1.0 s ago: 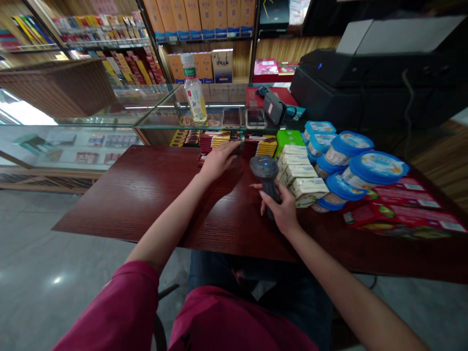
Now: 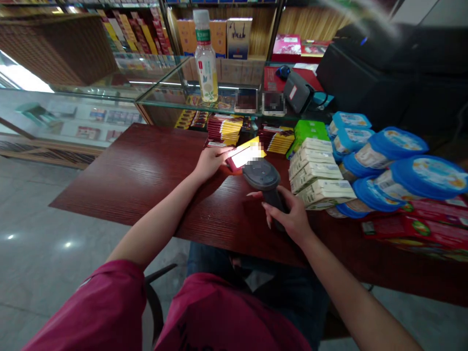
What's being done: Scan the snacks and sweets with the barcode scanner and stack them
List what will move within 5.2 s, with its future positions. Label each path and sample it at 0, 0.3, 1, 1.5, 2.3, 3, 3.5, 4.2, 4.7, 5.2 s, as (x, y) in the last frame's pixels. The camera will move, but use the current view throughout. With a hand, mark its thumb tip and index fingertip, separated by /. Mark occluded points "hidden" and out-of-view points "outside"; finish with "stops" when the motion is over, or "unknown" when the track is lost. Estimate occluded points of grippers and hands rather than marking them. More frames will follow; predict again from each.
dark grey barcode scanner: (266, 185) (271, 181) (280, 175) (283, 172) (265, 181) (272, 177) (282, 172) (272, 179) (263, 184) (265, 183)
red and yellow snack packet: (244, 155) (234, 138) (227, 137) hidden hidden hidden hidden hidden hidden hidden
red and yellow snack packet: hidden hidden hidden (279, 133) (241, 151) (223, 141) hidden hidden hidden hidden
red and yellow snack packet: hidden hidden hidden hidden hidden hidden (287, 130) (257, 145) (242, 152) (222, 141)
left hand: (234, 153)/(235, 148) (219, 142)/(224, 137) (220, 144)/(230, 135) (262, 140)/(271, 132) (228, 150)/(229, 148) (206, 148)/(216, 143) (229, 141)/(237, 131) (238, 148)/(238, 145) (232, 155)/(232, 151) (208, 148)/(217, 143)
right hand: (261, 203)/(262, 192) (265, 200)/(264, 192) (273, 190)/(271, 186) (274, 187)/(273, 181) (258, 199)/(259, 191) (265, 194)/(264, 190) (275, 187)/(272, 183) (268, 197)/(265, 188) (258, 203)/(260, 193) (261, 201)/(261, 192)

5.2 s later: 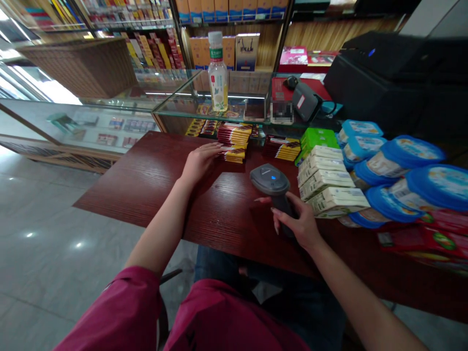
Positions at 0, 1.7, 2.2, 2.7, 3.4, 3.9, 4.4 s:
dark grey barcode scanner: (274, 189) hidden (273, 190) (286, 180) (266, 192) hidden hidden
red and yellow snack packet: (285, 141) (249, 159) (235, 146) hidden hidden hidden hidden
red and yellow snack packet: hidden hidden (285, 143) (285, 143) (253, 161) (245, 160) (232, 144)
left hand: (218, 155)/(226, 150) (241, 156)/(240, 155) (221, 156)/(230, 149) (256, 159)/(265, 148) (240, 159)/(239, 156) (235, 159)/(235, 156) (217, 151)/(224, 145)

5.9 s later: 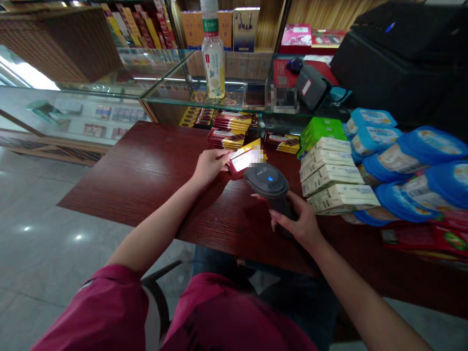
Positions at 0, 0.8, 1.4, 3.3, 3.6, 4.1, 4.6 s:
dark grey barcode scanner: (271, 189) (275, 169) (315, 169) hidden (327, 167) (340, 168) (302, 168)
red and yellow snack packet: (246, 158) (231, 135) (231, 132) hidden hidden hidden hidden
red and yellow snack packet: hidden (287, 139) (290, 136) (234, 131) (236, 132) (236, 132) hidden
red and yellow snack packet: hidden hidden hidden (292, 142) (292, 142) (293, 142) (262, 133)
left hand: (235, 153)/(236, 152) (215, 141)/(223, 135) (270, 148)/(279, 136) (215, 137)/(225, 131) (219, 139)/(223, 130) (270, 147)/(279, 137) (244, 139)/(244, 135)
right hand: (267, 209)/(268, 197) (271, 180)/(270, 177) (292, 183)/(300, 179) unknown

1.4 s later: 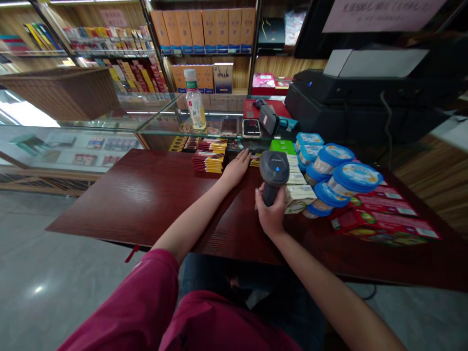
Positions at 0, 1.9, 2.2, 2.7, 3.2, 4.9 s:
dark grey barcode scanner: (273, 176) hidden (277, 174) (286, 174) (262, 176) hidden
red and yellow snack packet: (256, 154) (210, 153) (212, 153) (212, 153) hidden hidden
red and yellow snack packet: hidden (243, 157) (243, 157) (257, 158) (229, 153) (210, 151)
left hand: (245, 164)/(251, 155) (198, 159)/(206, 153) (202, 160)/(205, 153) (245, 164)/(252, 156) (221, 158)/(222, 156) (244, 169)/(252, 158)

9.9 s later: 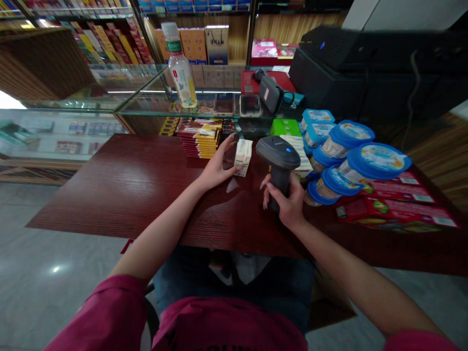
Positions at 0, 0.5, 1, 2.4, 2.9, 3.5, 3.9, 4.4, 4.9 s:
dark grey barcode scanner: (279, 164) (274, 167) (271, 168) (247, 161) (245, 160) (246, 160) (246, 159) (253, 157) (309, 171)
small white and green carton: (243, 157) (242, 144) (242, 138) (195, 172) (153, 155) (174, 130) (179, 125) stops
left hand: (243, 170)/(237, 138) (247, 143)/(242, 141) (240, 138)/(241, 137) (197, 181)/(192, 166) (174, 166)/(141, 144) (182, 139)/(171, 131) (182, 136)/(178, 126) (179, 136)/(167, 122) (268, 172)/(275, 147)
right hand: (266, 183)/(271, 180) (263, 185)/(268, 184) (262, 184)/(267, 184) (238, 178)/(246, 175) (236, 175)/(243, 173) (237, 173)/(242, 174) (237, 173)/(241, 173) (242, 173)/(246, 173) (284, 187)/(293, 183)

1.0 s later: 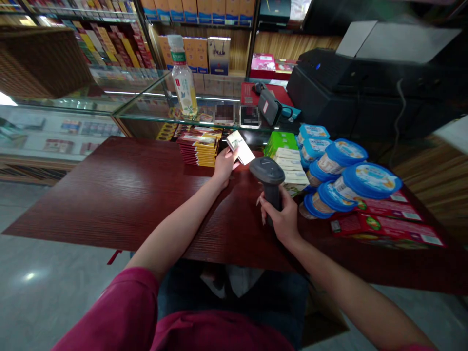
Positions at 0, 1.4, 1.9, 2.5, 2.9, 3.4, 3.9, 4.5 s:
dark grey barcode scanner: (269, 180) (245, 173) (244, 171) (244, 171) (244, 170) (252, 169) (305, 185) (302, 180)
small white and green carton: (241, 148) (193, 180) (150, 161) (173, 136) (178, 132) stops
small white and green carton: (295, 181) (295, 181) (295, 181) (295, 181) (295, 181) (295, 181) (295, 181) (252, 180)
left hand: (239, 148)/(239, 146) (194, 190)/(189, 174) (171, 172)/(138, 150) (180, 145)/(170, 137) (180, 143)/(177, 133) (177, 142)/(165, 127) (266, 184)/(273, 160) (246, 184)/(248, 163)
right hand: (259, 196)/(264, 196) (236, 189)/(244, 186) (234, 185)/(241, 183) (235, 184)/(240, 184) (235, 183)/(239, 183) (240, 184)/(244, 183) (282, 200)/(290, 196) (280, 197)/(287, 190)

